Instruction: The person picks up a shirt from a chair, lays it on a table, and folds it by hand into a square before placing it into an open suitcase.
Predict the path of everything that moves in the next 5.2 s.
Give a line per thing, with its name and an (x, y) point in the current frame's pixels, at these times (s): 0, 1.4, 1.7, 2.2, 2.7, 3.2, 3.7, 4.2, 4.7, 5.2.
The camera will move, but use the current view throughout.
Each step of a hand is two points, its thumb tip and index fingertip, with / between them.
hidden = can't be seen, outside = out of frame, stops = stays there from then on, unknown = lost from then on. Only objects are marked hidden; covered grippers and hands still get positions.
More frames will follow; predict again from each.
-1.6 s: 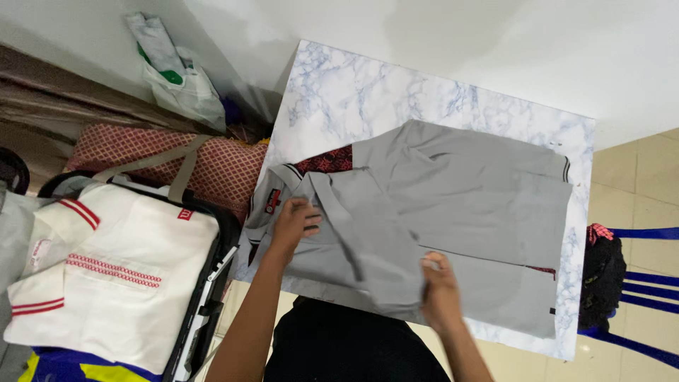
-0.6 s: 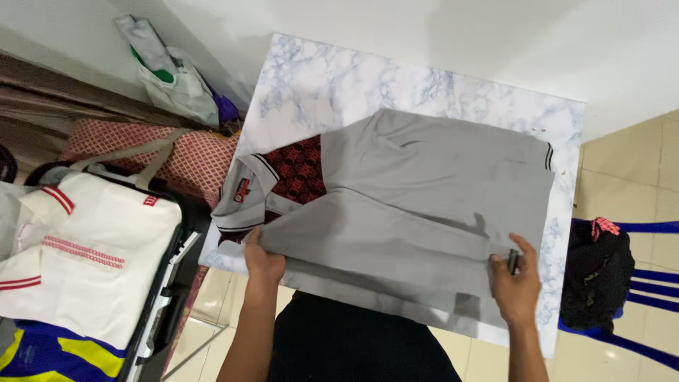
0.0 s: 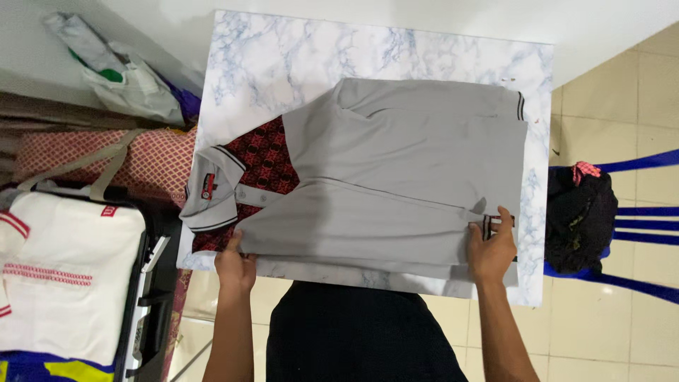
gray long-sleeve polo shirt: (369, 186) (378, 184) (378, 187) (376, 184) (373, 185) (371, 188) (364, 186) (362, 165) (361, 174) (366, 194)
left hand: (238, 233)/(239, 230) (324, 231)/(322, 202) (326, 233)/(324, 203) (325, 232)/(324, 204) (324, 235)/(322, 207) (321, 240)/(319, 212) (290, 219)/(270, 189) (316, 175)/(303, 144) (323, 154)/(315, 128) (458, 126)/(463, 106)
right hand: (472, 225)/(499, 208) (389, 222)/(404, 194) (363, 231)/(368, 201) (395, 218)/(408, 190) (475, 221)/(495, 200) (411, 232)/(424, 206) (374, 229)/(387, 203) (335, 177)/(338, 155) (470, 154)/(489, 137) (466, 146)/(476, 129)

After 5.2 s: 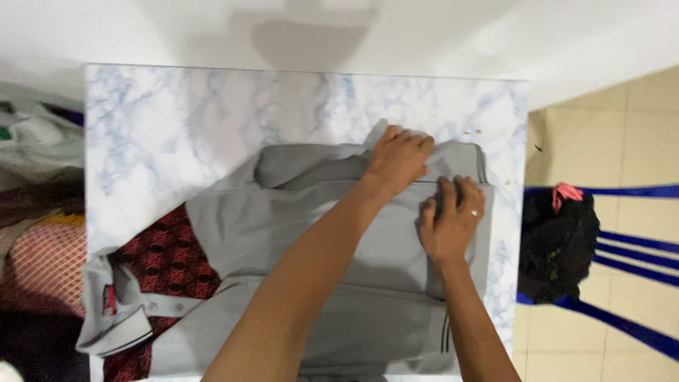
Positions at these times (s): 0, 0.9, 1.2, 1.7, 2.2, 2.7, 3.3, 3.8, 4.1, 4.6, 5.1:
gray long-sleeve polo shirt: (308, 271) (301, 265) (306, 271) (316, 278) (309, 298) (311, 311) (297, 319) (308, 329) (318, 329) (315, 327) (310, 301)
left hand: (423, 168)/(428, 141) (171, 79)/(174, 96) (225, 155)/(181, 129) (252, 249)/(247, 214) (258, 332)/(246, 299) (255, 349)/(239, 317) (242, 360)/(227, 327) (257, 371)/(242, 342) (252, 370)/(233, 339) (260, 370)/(249, 338) (230, 318)/(212, 286)
right hand: (431, 200)/(444, 178) (445, 191)/(458, 183) (413, 206)/(435, 185) (430, 235)/(457, 205) (326, 331)/(336, 296) (364, 339)/(391, 309) (374, 341)/(401, 315) (359, 357)/(372, 323) (395, 347)/(420, 319) (390, 337)/(419, 309) (427, 278)/(445, 246)

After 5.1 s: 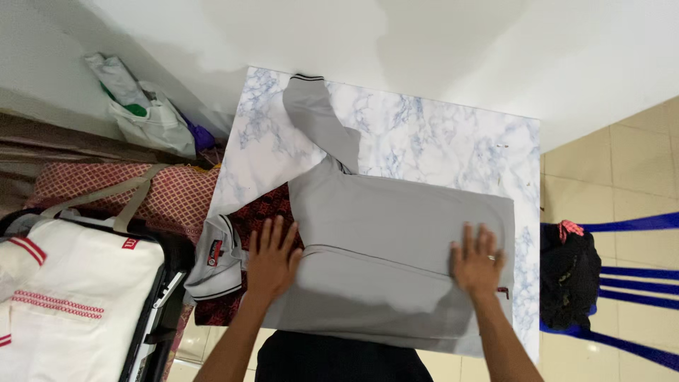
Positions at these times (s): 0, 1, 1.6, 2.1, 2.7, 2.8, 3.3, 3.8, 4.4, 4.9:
gray long-sleeve polo shirt: (361, 250) (355, 248) (349, 240) (351, 248) (349, 251) (348, 253) (357, 251) (353, 252) stops
left hand: (302, 249)/(294, 221) (314, 135)/(309, 144) (348, 141)/(350, 118) (321, 159)/(314, 144) (315, 155)/(325, 152) (327, 158)/(335, 152) (359, 141)/(368, 138) (366, 142)/(374, 132) (374, 161)/(367, 144) (346, 145)/(351, 138)
right hand: (450, 245)/(464, 223) (425, 186)/(439, 167) (376, 160)/(391, 144) (388, 140)/(404, 120) (414, 142)/(412, 138) (408, 146)/(406, 139) (377, 149)/(383, 136) (382, 139)/(382, 132) (364, 128)/(381, 135) (366, 132)/(361, 122)

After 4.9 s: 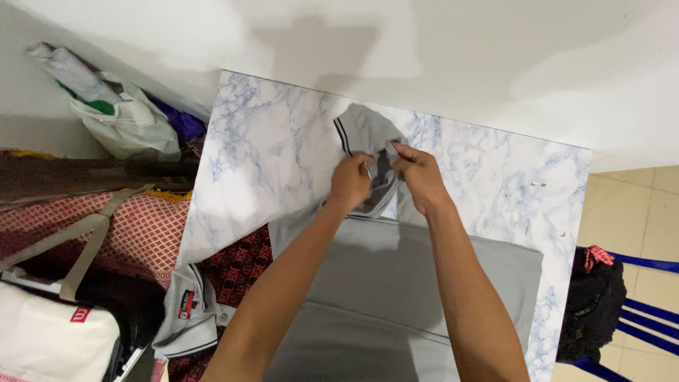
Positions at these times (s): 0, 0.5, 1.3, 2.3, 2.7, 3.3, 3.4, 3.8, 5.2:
gray long-sleeve polo shirt: (355, 303) (350, 298) (347, 299) (343, 288) (354, 280) (353, 284) (358, 281) (366, 277) (357, 265)
left hand: (366, 166)/(374, 156) (360, 131)/(363, 128) (258, 47)/(260, 30) outside unknown
right hand: (393, 162)/(388, 146) (404, 177)/(377, 154) (436, 212)/(440, 189) (478, 245)/(498, 223) (498, 242)/(511, 222) (517, 244)/(522, 229) (522, 247)/(527, 234) (530, 247)/(533, 236) (550, 294)/(551, 274)

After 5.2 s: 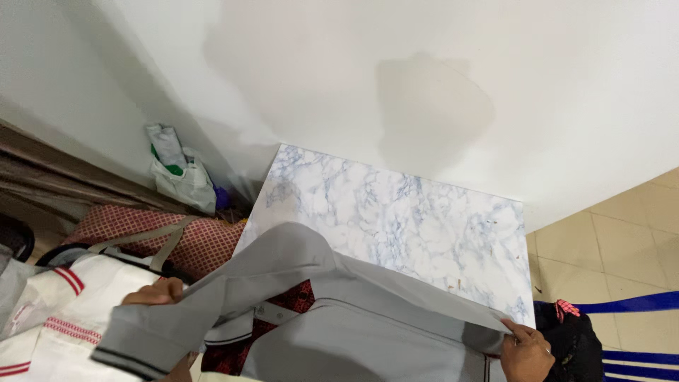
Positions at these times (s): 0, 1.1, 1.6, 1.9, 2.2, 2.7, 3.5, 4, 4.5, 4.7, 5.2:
gray long-sleeve polo shirt: (355, 313) (360, 329) (366, 323) (366, 316) (367, 316) (372, 308) (366, 312) (369, 320) (366, 316) (365, 313) (378, 302)
left hand: (167, 301)/(168, 299) (324, 333)/(331, 326) (287, 274)/(293, 257) (264, 278)/(282, 264) (266, 254)/(293, 232) (297, 248)/(292, 251) (329, 281)/(325, 259) (340, 294)/(325, 267) (337, 290)/(326, 264) (341, 286)/(330, 261) (350, 273)/(340, 246)
right hand: (510, 336)/(506, 317) (445, 336)/(434, 318) (400, 344)/(414, 310) (466, 332)/(474, 314) (485, 323)/(489, 313) (504, 320)/(513, 307) (487, 305)/(510, 300) (458, 293)/(480, 280) (448, 303)/(457, 281) (469, 303)/(492, 288) (392, 295)/(400, 270)

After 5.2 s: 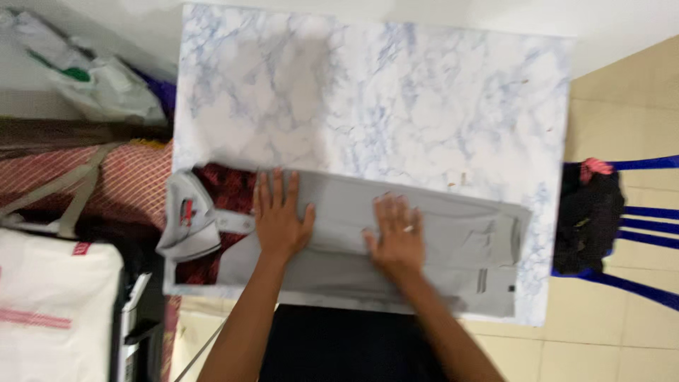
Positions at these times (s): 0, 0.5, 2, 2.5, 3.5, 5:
gray long-sleeve polo shirt: (346, 239) (354, 171) (346, 203) (355, 203) (314, 217) (306, 208)
left hand: (309, 204)/(291, 171) (310, 141)/(290, 106) (468, 209)/(511, 190) (504, 190)/(514, 180) (397, 197)/(422, 187) (338, 198)/(340, 163)
right hand: (366, 226)/(378, 194) (448, 161)/(465, 135) (480, 237)/(514, 234) (507, 243)/(513, 234) (418, 255)/(437, 220) (345, 196)/(361, 169)

